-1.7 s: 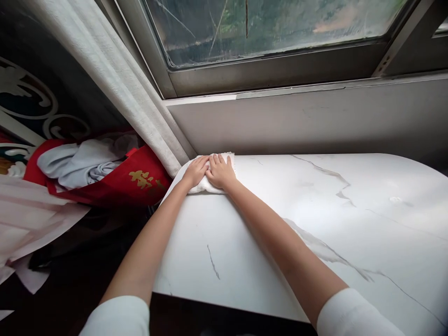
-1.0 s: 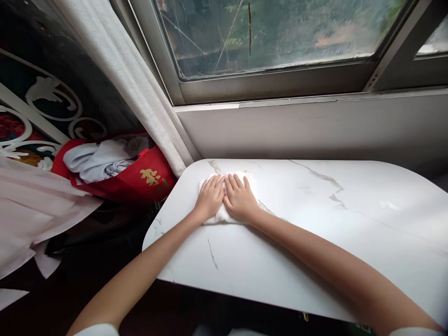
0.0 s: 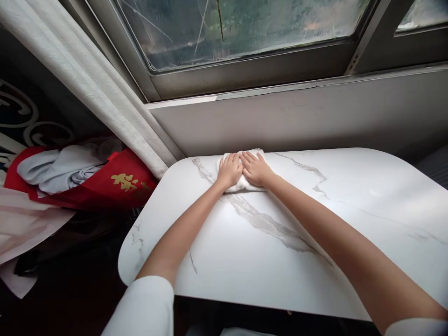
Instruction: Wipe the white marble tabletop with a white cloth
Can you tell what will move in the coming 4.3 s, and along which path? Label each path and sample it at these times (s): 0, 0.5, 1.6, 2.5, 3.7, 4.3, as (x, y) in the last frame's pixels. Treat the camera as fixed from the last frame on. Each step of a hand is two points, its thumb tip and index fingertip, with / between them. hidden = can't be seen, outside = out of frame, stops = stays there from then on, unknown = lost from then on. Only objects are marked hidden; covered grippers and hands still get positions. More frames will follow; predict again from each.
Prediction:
white folded cloth: (244, 172) (253, 180) (290, 183) (341, 234) (336, 170) outside
left hand: (239, 164)/(240, 156) (251, 171)/(251, 161) (287, 172)/(287, 162) (343, 222)/(332, 199) (339, 162)/(334, 152) outside/(441, 227)
right hand: (242, 168)/(240, 156) (255, 175)/(253, 161) (290, 176)/(287, 162) (346, 230)/(338, 200) (344, 165)/(336, 153) outside

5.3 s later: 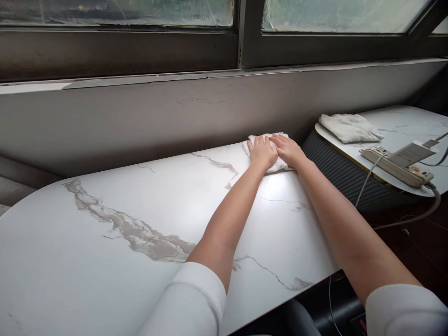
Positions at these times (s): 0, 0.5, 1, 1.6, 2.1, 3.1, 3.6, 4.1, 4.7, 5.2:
white folded cloth: (272, 154) (293, 182) (295, 232) (243, 168) (240, 164) (225, 230) (197, 166) (200, 200) (178, 284) (161, 178)
left hand: (271, 145)/(267, 138) (296, 175)/(287, 160) (298, 223)/(290, 197) (243, 158)/(242, 148) (237, 157)/(235, 147) (222, 215)/(221, 193) (193, 156)/(196, 148) (193, 190)/(196, 174) (171, 267)/(178, 231) (153, 170)/(159, 160)
right hand: (275, 147)/(269, 139) (300, 176)/(289, 163) (302, 224)/(291, 198) (249, 161)/(244, 149) (244, 159)/(239, 147) (226, 222)/(222, 196) (199, 159)/(197, 148) (198, 195)/(198, 176) (177, 280)/(171, 239) (158, 174)/(158, 160)

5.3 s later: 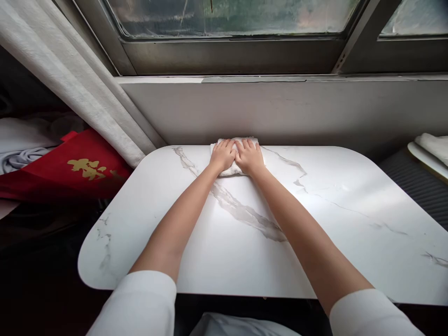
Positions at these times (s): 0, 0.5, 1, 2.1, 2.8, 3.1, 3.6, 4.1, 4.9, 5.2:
white folded cloth: (235, 158) (235, 185) (216, 265) (197, 174) (132, 241) (156, 188) (174, 159) (153, 205) (182, 178) (205, 163)
left hand: (232, 149)/(235, 142) (231, 176)/(232, 164) (215, 251)/(219, 220) (195, 165)/(198, 155) (126, 227)/(141, 205) (152, 180)/(159, 167) (173, 153)/(179, 144) (147, 195)/(156, 179) (180, 168)/(185, 158) (202, 156)/(206, 147)
right hand: (238, 152)/(236, 142) (236, 180)/(234, 165) (218, 269)/(210, 230) (196, 169)/(198, 156) (115, 245)/(128, 211) (153, 180)/(153, 170) (172, 155)/(175, 145) (146, 202)/(152, 182) (181, 174)/(183, 159) (207, 160)/(206, 148)

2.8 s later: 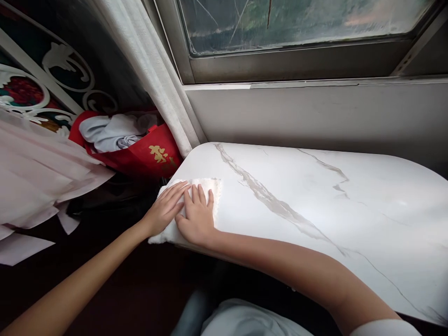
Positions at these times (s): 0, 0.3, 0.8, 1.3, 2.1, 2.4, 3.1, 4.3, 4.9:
white folded cloth: (186, 212) (202, 175) (215, 154) (199, 188) (221, 170) (242, 159) (266, 250) (291, 180) (330, 261)
left hand: (182, 200)/(192, 186) (199, 168)/(204, 159) (215, 148)/(219, 142) (196, 179)/(202, 168) (221, 161)/(224, 154) (240, 152)/(243, 145) (265, 242)/(267, 213) (290, 170)/(288, 160) (331, 250)/(330, 222)
right hand: (177, 211)/(185, 188) (202, 168)/(201, 160) (216, 149)/(217, 142) (197, 184)/(200, 170) (223, 166)/(225, 153) (245, 156)/(244, 146) (270, 255)/(263, 220) (295, 174)/(289, 162) (331, 258)/(335, 222)

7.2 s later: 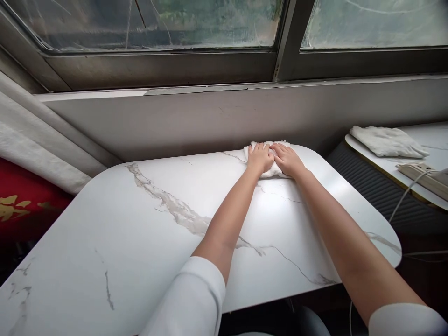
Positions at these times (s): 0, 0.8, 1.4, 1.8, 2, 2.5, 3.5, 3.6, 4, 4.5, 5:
white folded cloth: (271, 160) (335, 236) (322, 195) (299, 160) (299, 160) (325, 201) (278, 162) (278, 162) (279, 179) (281, 257) (252, 182)
left hand: (269, 152)/(270, 147) (343, 232)/(325, 203) (322, 187)/(312, 172) (300, 153)/(297, 145) (300, 154)/(297, 145) (330, 193)/(320, 176) (277, 155)/(274, 147) (276, 154)/(274, 147) (280, 170)/(276, 159) (284, 249)/(283, 220) (249, 171)/(249, 161)
right hand: (274, 155)/(268, 147) (344, 237)/(329, 209) (325, 188)/(312, 174) (304, 155)/(295, 148) (304, 156)/(296, 148) (331, 196)/(320, 181) (282, 156)/(273, 149) (281, 155)/(273, 149) (284, 172)/(278, 161) (289, 249)/(282, 219) (253, 176)/(250, 165)

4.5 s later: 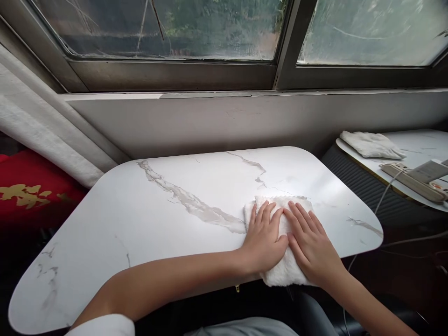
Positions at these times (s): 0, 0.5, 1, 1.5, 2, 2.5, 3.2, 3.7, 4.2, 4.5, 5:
white folded cloth: (283, 239) (255, 179) (247, 166) (251, 213) (227, 226) (204, 168) (193, 240) (163, 226) (162, 175) (159, 186) (98, 290)
left hand: (285, 232)/(284, 209) (253, 168)/(252, 160) (245, 157)/(244, 151) (250, 201)/(249, 186) (224, 209)/(226, 192) (200, 158)/(202, 152) (189, 224)/(194, 203) (156, 208)/(162, 192) (156, 164)/(162, 157) (154, 174)/(162, 164) (96, 264)/(118, 233)
right hand: (289, 233)/(284, 206) (256, 173)/(253, 163) (250, 161)/(246, 154) (255, 208)/(251, 189) (227, 219)/(224, 197) (204, 161)/(203, 153) (194, 237)/(191, 209) (158, 221)/(161, 196) (157, 169)/(161, 158) (156, 180)/(159, 167) (82, 297)/(99, 248)

